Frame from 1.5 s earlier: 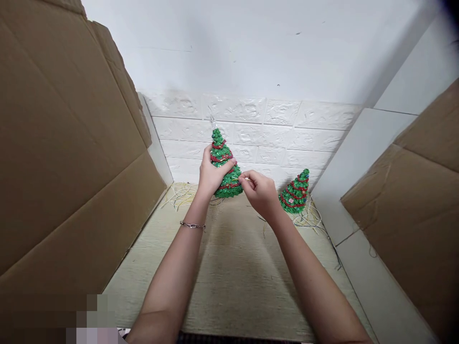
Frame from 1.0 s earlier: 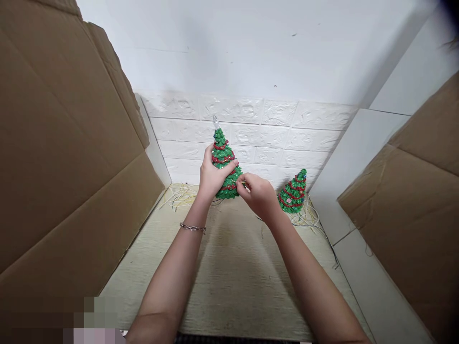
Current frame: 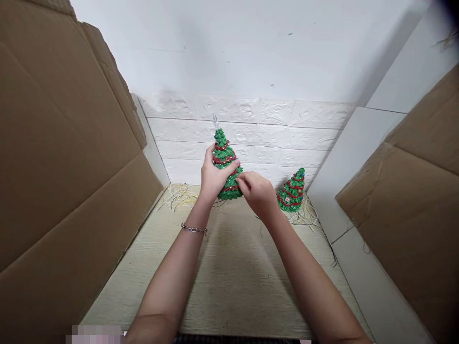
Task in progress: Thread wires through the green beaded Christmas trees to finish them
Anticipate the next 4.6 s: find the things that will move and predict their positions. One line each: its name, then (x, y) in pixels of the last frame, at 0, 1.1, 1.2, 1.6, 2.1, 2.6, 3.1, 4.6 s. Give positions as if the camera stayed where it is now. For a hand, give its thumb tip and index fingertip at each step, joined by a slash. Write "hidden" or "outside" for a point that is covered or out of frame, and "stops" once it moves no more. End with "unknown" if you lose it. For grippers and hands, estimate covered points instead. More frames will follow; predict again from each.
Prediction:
green Christmas tree with star topper: (225, 166) (212, 164) (212, 164) (221, 164) (211, 164) (225, 167) (209, 166) (223, 173)
left hand: (236, 163)/(221, 145) (220, 153)/(202, 143) (221, 153)/(203, 144) (233, 159)/(216, 144) (221, 155)/(202, 144) (236, 164)/(221, 145) (218, 157)/(203, 146) (223, 163)/(217, 148)
right hand: (239, 180)/(235, 183) (233, 180)/(234, 182) (234, 179)/(235, 184) (233, 182)/(236, 181) (232, 192)/(232, 197) (237, 182)/(237, 186) (237, 191)/(236, 183) (242, 206)/(248, 193)

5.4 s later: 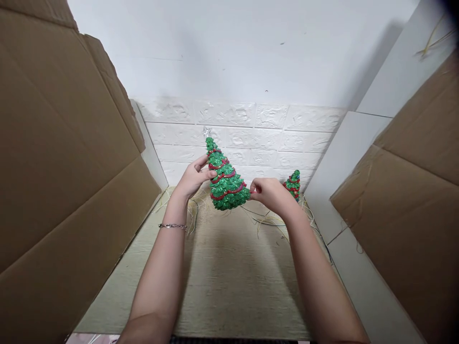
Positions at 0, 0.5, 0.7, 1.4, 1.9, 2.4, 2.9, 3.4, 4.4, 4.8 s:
green Christmas tree with star topper: (224, 178) (224, 175) (220, 173) (155, 154) (145, 158) (162, 160) (206, 169) (227, 176) stops
yellow and white wire pair: hidden hidden hidden hidden (197, 197) (212, 190) (277, 174) (255, 192) (241, 194) (252, 203)
left hand: (219, 172)/(219, 158) (219, 173)/(221, 154) (215, 167)/(216, 149) (140, 136)/(144, 133) (138, 142)/(116, 127) (155, 143)/(143, 127) (207, 155)/(208, 150) (232, 164)/(231, 157) stops
right hand: (249, 195)/(254, 196) (248, 194)/(251, 196) (245, 190)/(248, 194) (220, 190)/(218, 194) (207, 200)/(207, 200) (223, 186)/(219, 187) (274, 157)/(273, 152) (240, 174)/(238, 172) (235, 179)/(234, 180) (238, 180)/(232, 179)

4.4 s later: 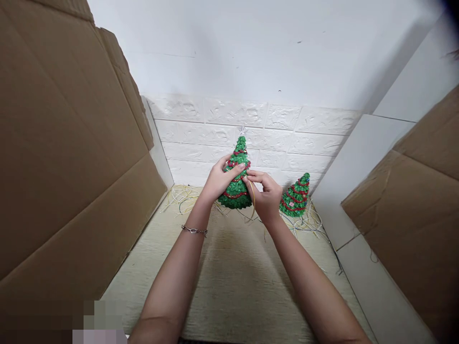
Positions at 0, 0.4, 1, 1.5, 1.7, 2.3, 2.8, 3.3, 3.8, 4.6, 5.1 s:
yellow and white wire pair: (253, 196) (265, 205) (264, 199) (267, 196) (265, 195) (262, 179) (262, 183) (252, 176) (249, 178) hidden hidden
left hand: (245, 165)/(241, 157) (245, 166)/(240, 156) (247, 165)/(237, 152) (246, 167)/(233, 150) (243, 163)/(230, 150) (249, 169)/(235, 151) (246, 166)/(232, 152) (248, 167)/(233, 152) (243, 164)/(229, 152) (250, 170)/(239, 156) (236, 167)/(232, 156)
right hand: (247, 179)/(246, 181) (250, 181)/(244, 180) (241, 184)/(264, 155) (250, 176)/(250, 155) (241, 183)/(256, 156) (255, 177)/(256, 185) (251, 180)/(245, 173) (252, 176)/(249, 180) (251, 178)/(248, 179) (251, 178)/(260, 175) (246, 200)/(247, 168)

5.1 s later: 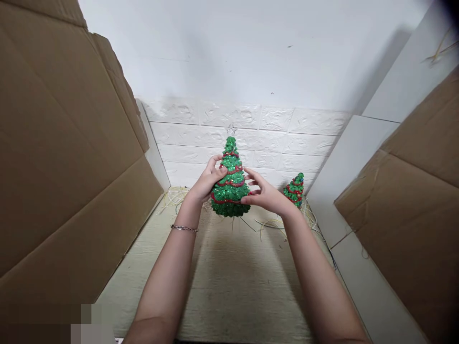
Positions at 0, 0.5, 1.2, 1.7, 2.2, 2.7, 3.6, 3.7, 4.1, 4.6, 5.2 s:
green Christmas tree with star topper: (230, 182) (235, 181) (237, 178) (231, 177) (181, 164) (159, 164) (164, 167) (170, 167) (204, 185) (226, 190) (224, 192)
yellow and white wire pair: hidden hidden hidden hidden hidden (194, 204) (223, 191) (233, 196) (244, 196) (255, 218) (255, 218)
left hand: (229, 169)/(227, 158) (230, 166)/(231, 162) (243, 166)/(238, 164) (233, 164)/(233, 162) (192, 154)/(182, 150) (168, 152)/(155, 150) (171, 152)/(166, 152) (174, 151)/(174, 152) (196, 164)/(215, 162) (224, 171)/(240, 175) (220, 174)/(238, 174)
right hand: (240, 200)/(241, 169) (232, 197)/(238, 169) (232, 193)/(245, 166) (222, 192)/(238, 165) (208, 170)/(207, 163) (206, 206)/(205, 206) (231, 180)/(228, 180) (240, 175)/(237, 176) (238, 180)/(244, 191) (242, 201)/(240, 208) (237, 185)/(248, 202)

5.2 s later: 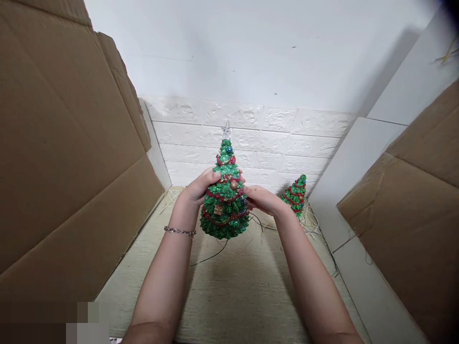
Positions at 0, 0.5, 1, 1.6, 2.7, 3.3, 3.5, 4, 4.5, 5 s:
green Christmas tree with star topper: (225, 193) (222, 192) (220, 190) (222, 191) (207, 182) (197, 177) (198, 178) (217, 180) (230, 186) (232, 189)
yellow and white wire pair: (257, 220) (254, 220) (254, 220) (256, 220) (253, 208) (254, 209) (257, 207) (257, 179) (265, 177) (277, 183)
left hand: (222, 174)/(240, 175) (215, 171)/(236, 172) (213, 169)/(232, 173) (215, 170)/(237, 172) (194, 157)/(217, 161) (180, 151)/(203, 157) (184, 152)/(204, 158) (224, 163)/(223, 168) (239, 169)/(237, 175) (243, 174)/(242, 178)
right hand: (239, 186)/(249, 203) (238, 199)/(241, 208) (233, 189)/(232, 201) (231, 194)/(228, 198) (244, 198)/(245, 202) (251, 207)/(250, 209) (256, 204)/(256, 205) (250, 182)/(251, 182) (243, 176)/(246, 176) (246, 174)/(249, 175)

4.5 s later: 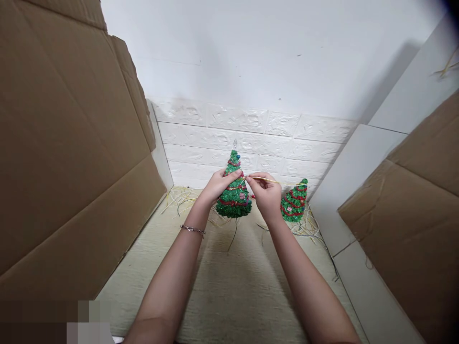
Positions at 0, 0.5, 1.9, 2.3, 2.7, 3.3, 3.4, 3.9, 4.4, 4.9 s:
yellow and white wire pair: (269, 180) (280, 185) (267, 212) (264, 214) (260, 214) (262, 216) (270, 204) (277, 195) (275, 195) (278, 205)
left hand: (243, 171)/(240, 177) (247, 176)/(245, 180) (248, 174)/(246, 180) (247, 174)/(244, 181) (245, 173)/(241, 181) (246, 173)/(242, 179) (246, 173)/(242, 178) (248, 174)/(243, 180) (248, 173)/(244, 178) (252, 175)/(248, 177)
right hand: (247, 178)/(250, 178) (250, 176)/(253, 177) (249, 183)/(247, 182) (250, 184)/(247, 184) (247, 186)/(242, 188) (237, 188)/(235, 188) (239, 186)/(235, 186) (245, 181)/(244, 183) (243, 181)/(242, 185) (258, 180)/(251, 165)

